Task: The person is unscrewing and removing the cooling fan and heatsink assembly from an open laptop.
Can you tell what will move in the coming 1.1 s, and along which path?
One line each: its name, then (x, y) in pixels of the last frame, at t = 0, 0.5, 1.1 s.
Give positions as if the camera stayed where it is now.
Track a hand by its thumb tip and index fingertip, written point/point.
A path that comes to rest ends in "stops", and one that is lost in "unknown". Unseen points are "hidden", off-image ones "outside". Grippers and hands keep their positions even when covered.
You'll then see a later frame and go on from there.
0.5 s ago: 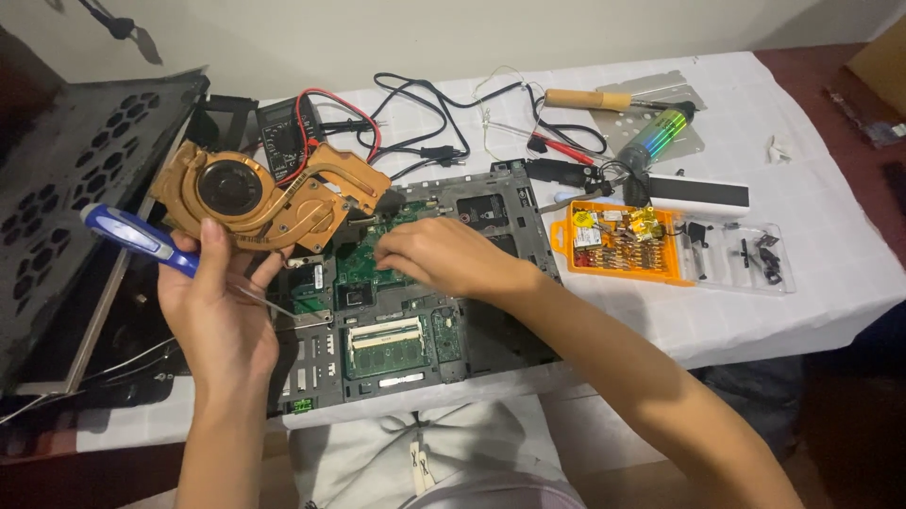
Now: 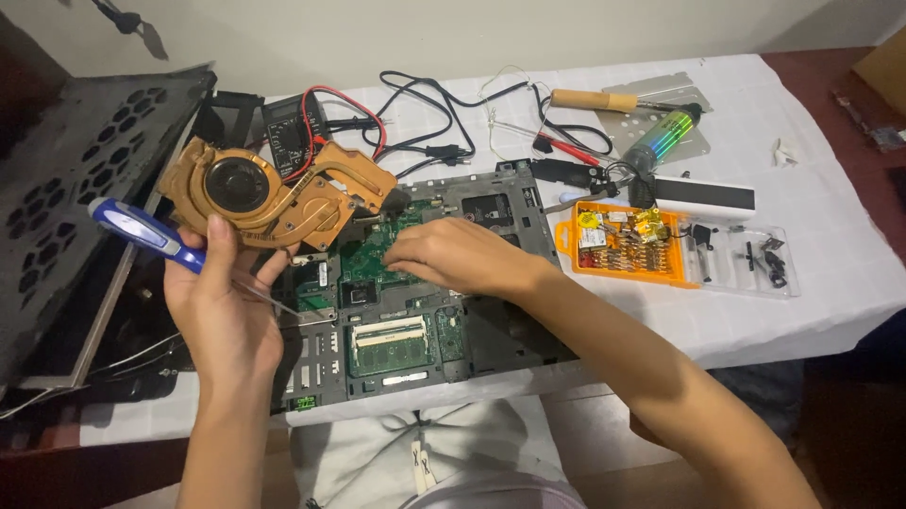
left hand: (220, 221)/(205, 246) (224, 223)/(207, 237) (234, 221)/(220, 213)
right hand: (395, 267)/(386, 264) (424, 242)/(418, 244) (591, 244)/(595, 272)

